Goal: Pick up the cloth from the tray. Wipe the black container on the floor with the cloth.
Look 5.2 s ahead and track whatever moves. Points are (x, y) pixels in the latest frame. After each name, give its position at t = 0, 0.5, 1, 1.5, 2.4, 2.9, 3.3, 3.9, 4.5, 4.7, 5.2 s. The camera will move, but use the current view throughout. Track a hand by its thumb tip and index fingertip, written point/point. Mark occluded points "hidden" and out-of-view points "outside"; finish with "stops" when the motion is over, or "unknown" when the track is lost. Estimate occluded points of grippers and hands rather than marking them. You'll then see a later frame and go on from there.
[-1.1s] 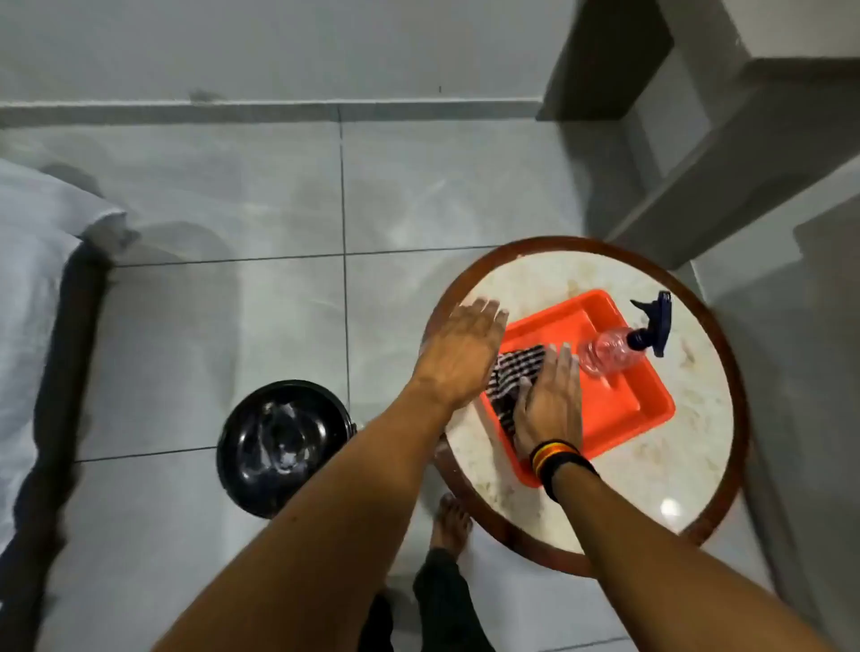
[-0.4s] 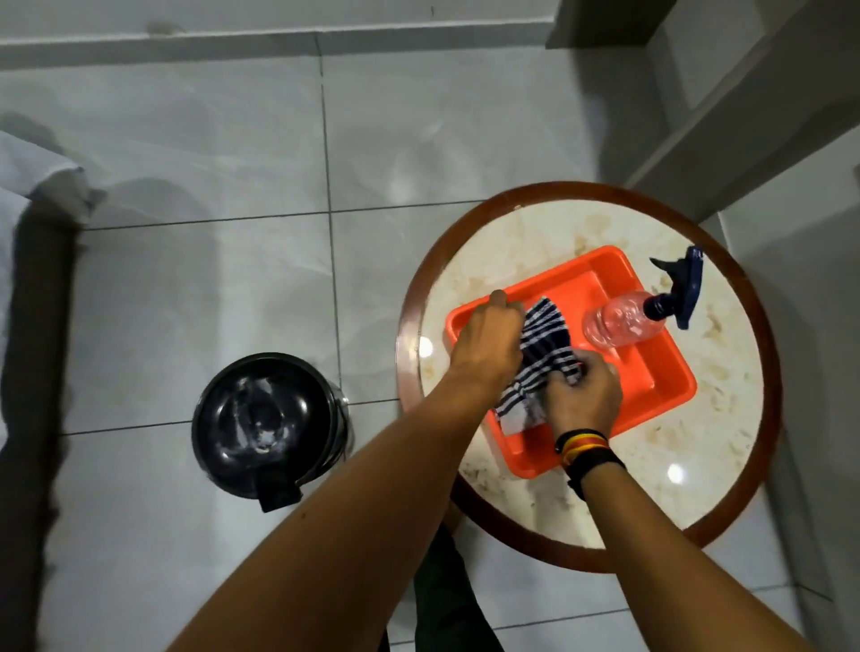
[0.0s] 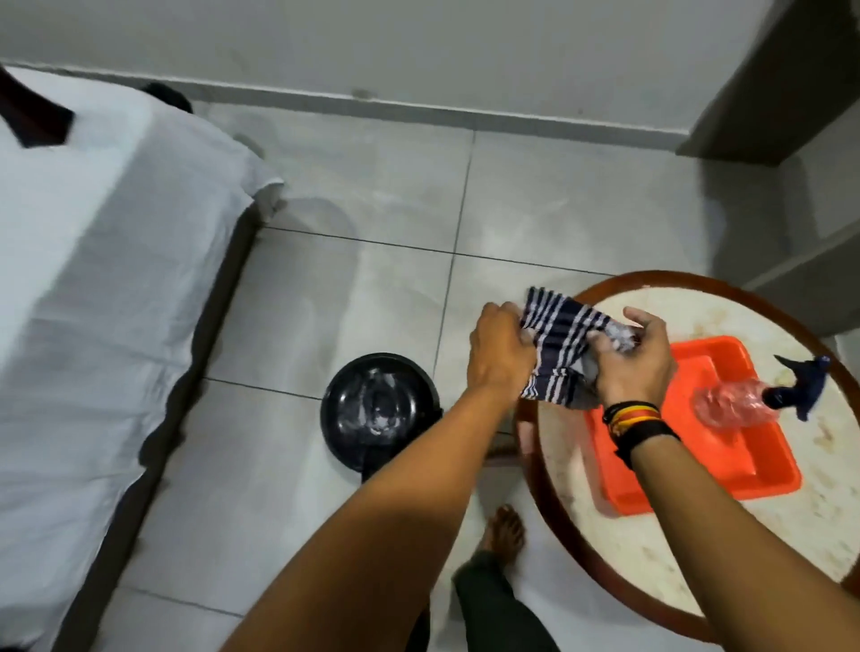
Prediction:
striped navy and white cloth: (567, 347) (397, 423) (381, 405) (361, 400) (382, 378) (368, 397) (408, 401) (401, 392) (403, 418) (399, 414) (401, 433)
left hand: (520, 329)/(522, 323) (382, 430)/(374, 434) (399, 474)/(336, 457) (390, 469)/(333, 450) (394, 475)/(332, 448) (394, 470)/(332, 446) (397, 468)/(333, 446) (398, 456)/(336, 424) (387, 464)/(353, 396) stops
right hand: (596, 335)/(622, 314) (405, 394)/(413, 372) (363, 436)/(374, 392) (346, 428)/(335, 403) (365, 384)/(369, 362) (353, 423)/(342, 401) (400, 401)/(416, 377) (395, 404)/(393, 374) (375, 444)/(380, 409) (381, 439)/(382, 406) (389, 460)/(380, 439)

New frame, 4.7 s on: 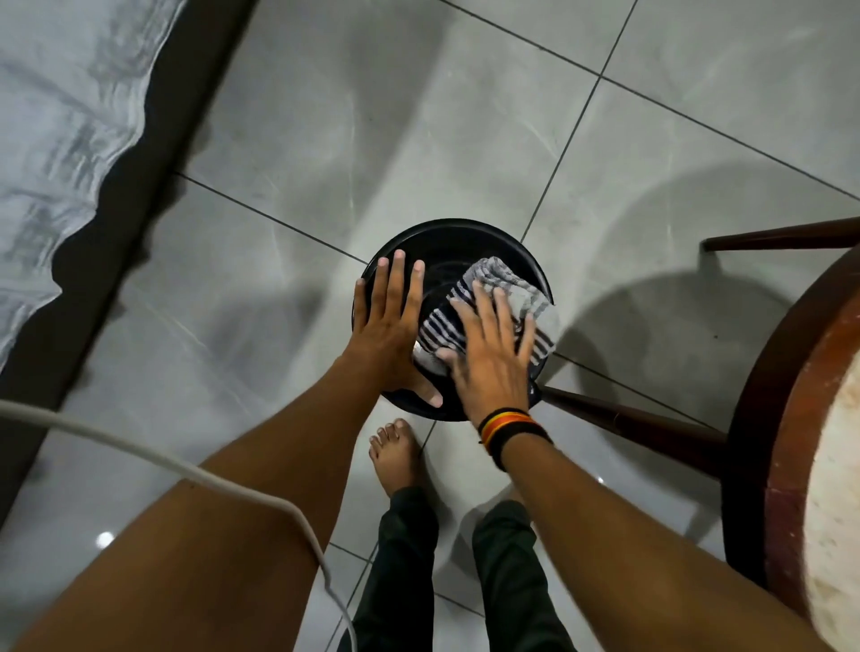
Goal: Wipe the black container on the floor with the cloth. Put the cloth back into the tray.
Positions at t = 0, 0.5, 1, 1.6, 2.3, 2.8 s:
striped navy and white cloth: (486, 317) (480, 348) (514, 340) (445, 430) (681, 351) outside
round black lidded bin: (453, 317) (453, 317) (450, 322) (451, 322) (436, 327) (436, 327)
left hand: (450, 400)/(413, 267) (450, 397)/(411, 268) (461, 409)/(407, 276) (432, 374)/(405, 271) (717, 266)/(707, 288) outside
right hand: (445, 349)/(460, 296) (451, 385)/(443, 349) (507, 361)/(513, 320) (449, 431)/(454, 404) (859, 240)/(687, 271) outside

